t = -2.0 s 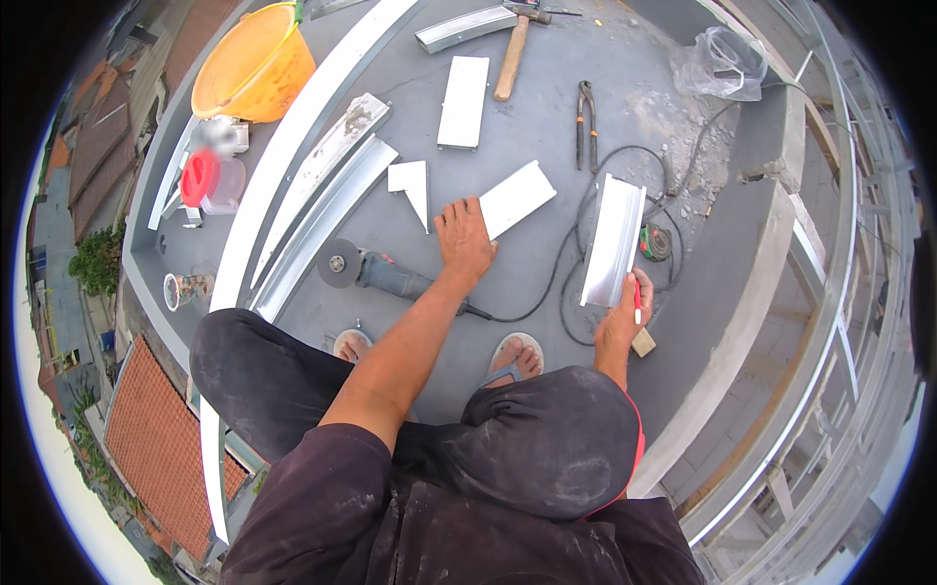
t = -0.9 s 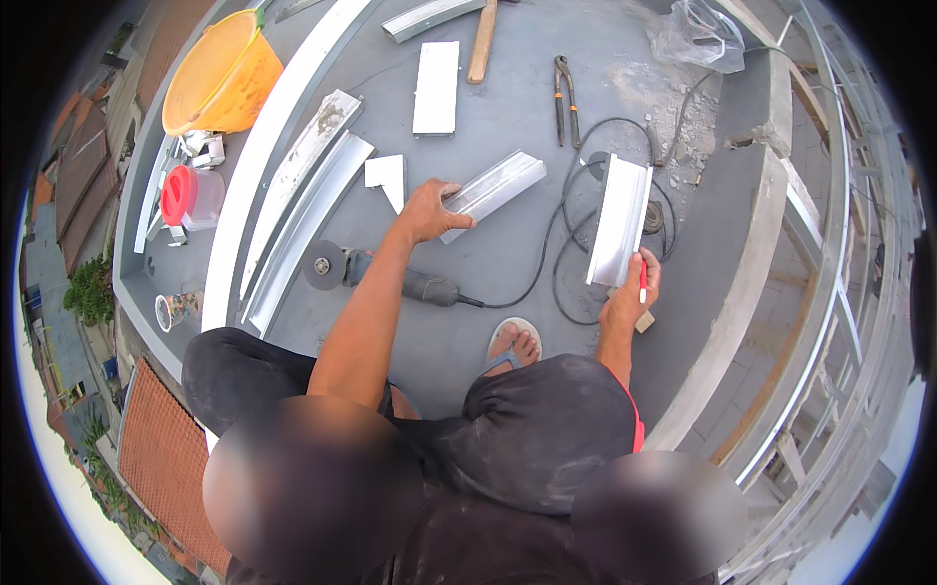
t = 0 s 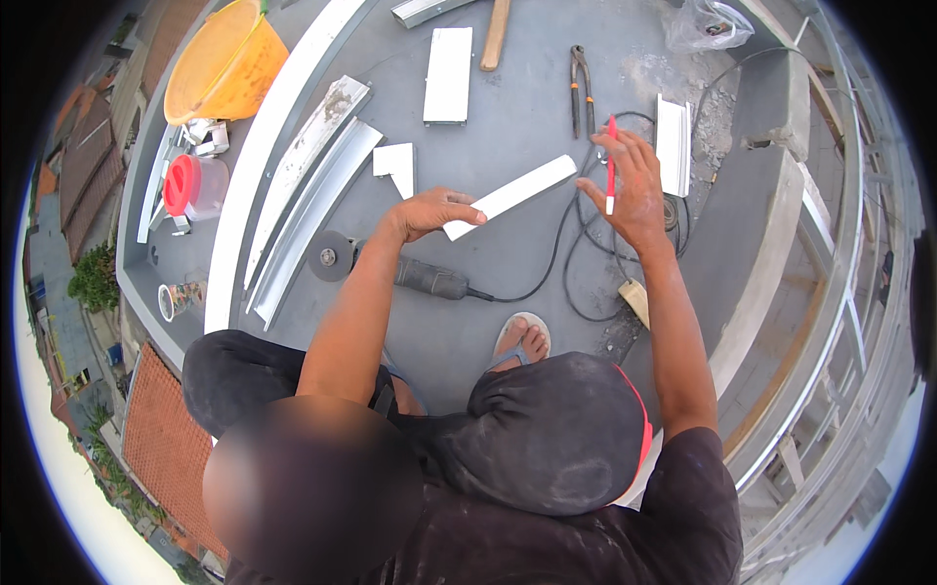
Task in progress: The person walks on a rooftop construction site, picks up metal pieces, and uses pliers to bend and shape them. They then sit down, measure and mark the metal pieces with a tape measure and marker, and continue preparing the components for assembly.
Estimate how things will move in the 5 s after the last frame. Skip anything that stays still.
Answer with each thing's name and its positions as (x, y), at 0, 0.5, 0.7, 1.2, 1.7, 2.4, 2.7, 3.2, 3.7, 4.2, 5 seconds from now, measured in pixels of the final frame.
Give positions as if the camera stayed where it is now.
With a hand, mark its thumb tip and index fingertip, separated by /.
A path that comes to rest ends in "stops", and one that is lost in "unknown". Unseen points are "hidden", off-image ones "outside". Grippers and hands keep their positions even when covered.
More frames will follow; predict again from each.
white metal channel piece: (509, 196) (462, 222) (460, 216) (498, 191) (531, 192) (461, 204) stops
red marker with white end: (611, 165) (510, 196) (503, 215) (507, 184) (666, 206) (544, 211) (524, 210) (557, 191) (557, 194) (508, 219) (503, 200)
green and black tape measure: (669, 214) (669, 214) (669, 214) (669, 214) (615, 210) (523, 208) (504, 211) (542, 187) (543, 186) (551, 191) (549, 190)
left hand: (485, 222)/(479, 212) (475, 219)/(468, 224) (469, 208)/(474, 220) (472, 179)/(448, 147) (476, 214)/(468, 165) (504, 205)/(497, 196) (484, 212)/(472, 208) (445, 175)/(437, 176) stops
right hand: (592, 178)/(605, 138) (513, 210)/(495, 184) (511, 228)/(485, 196) (512, 200)/(499, 169) (630, 196)/(668, 184) (511, 232)/(547, 183) (490, 237)/(525, 183) (526, 204)/(564, 169) (528, 205)/(567, 171) (495, 203)/(500, 191) (490, 195)/(495, 189)

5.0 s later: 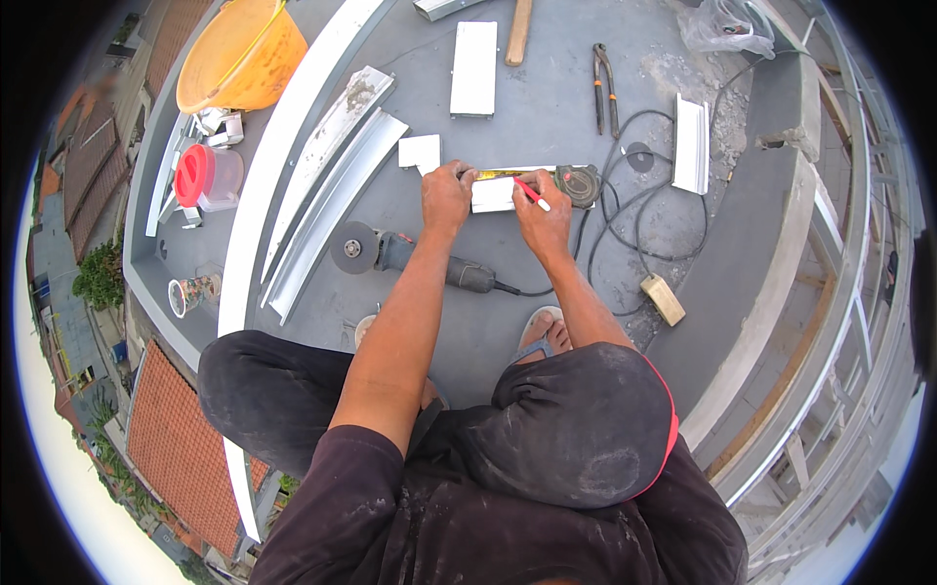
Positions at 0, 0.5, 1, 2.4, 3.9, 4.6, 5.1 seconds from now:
red marker with white end: (531, 195) (531, 194) (591, 187) (626, 182) (586, 195) (581, 192) (614, 193)
green and black tape measure: (578, 186) (576, 185) (575, 184) (613, 182) (611, 185) (609, 185) (604, 182)
right hand: (518, 189)/(523, 183) (518, 188)/(523, 183) (566, 194)/(584, 159) (610, 202)/(618, 160) (569, 181)/(572, 179) (567, 181)/(569, 179) (591, 199)/(617, 165)

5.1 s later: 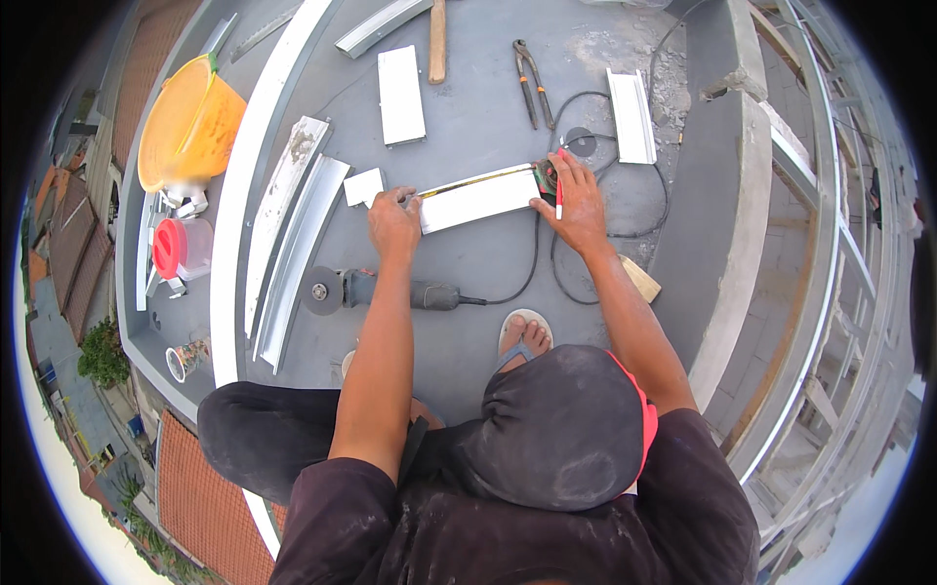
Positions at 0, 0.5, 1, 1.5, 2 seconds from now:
ribbed silver metal channel piece: (631, 117) (631, 117) (631, 118) (653, 127) (571, 159)
red marker with white end: (559, 184) (597, 134) (638, 144) (673, 155) (605, 223)
green and black tape measure: (549, 175) (585, 128) (625, 101) (638, 93) (638, 81)
left hand: (416, 198)/(408, 189) (453, 219)/(431, 168) (449, 237)/(432, 193) (446, 240)/(426, 195) (427, 206)/(408, 198)
right hand: (538, 195)/(555, 157) (572, 135)/(598, 108) (616, 143)/(657, 127) (653, 150)/(693, 141) (571, 215)/(626, 184)

